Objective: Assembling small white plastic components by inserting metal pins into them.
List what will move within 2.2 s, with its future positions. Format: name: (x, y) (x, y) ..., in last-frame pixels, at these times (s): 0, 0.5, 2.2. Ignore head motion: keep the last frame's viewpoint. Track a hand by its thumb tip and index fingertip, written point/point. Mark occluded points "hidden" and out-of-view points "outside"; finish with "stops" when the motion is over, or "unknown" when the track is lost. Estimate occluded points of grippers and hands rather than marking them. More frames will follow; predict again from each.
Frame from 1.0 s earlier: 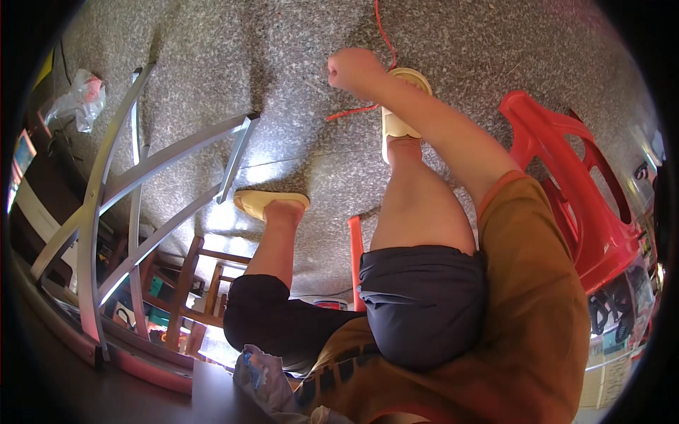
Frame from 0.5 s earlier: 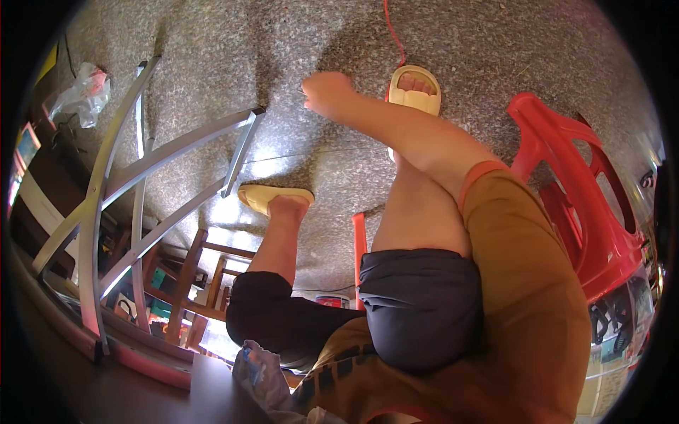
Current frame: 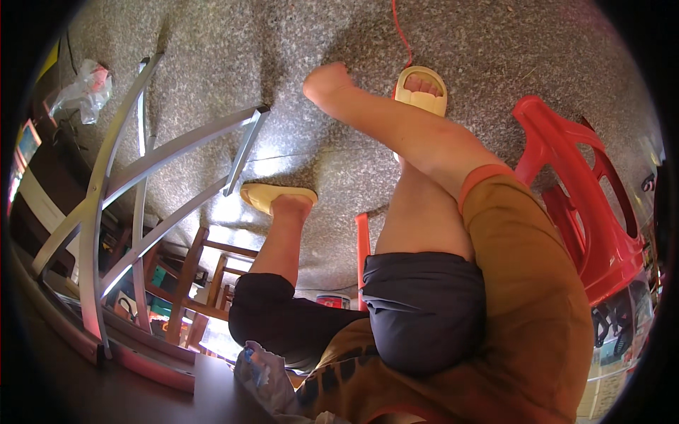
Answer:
right hand: (320, 93)/(318, 90) (338, 85)/(332, 80) (351, 56)/(352, 53)

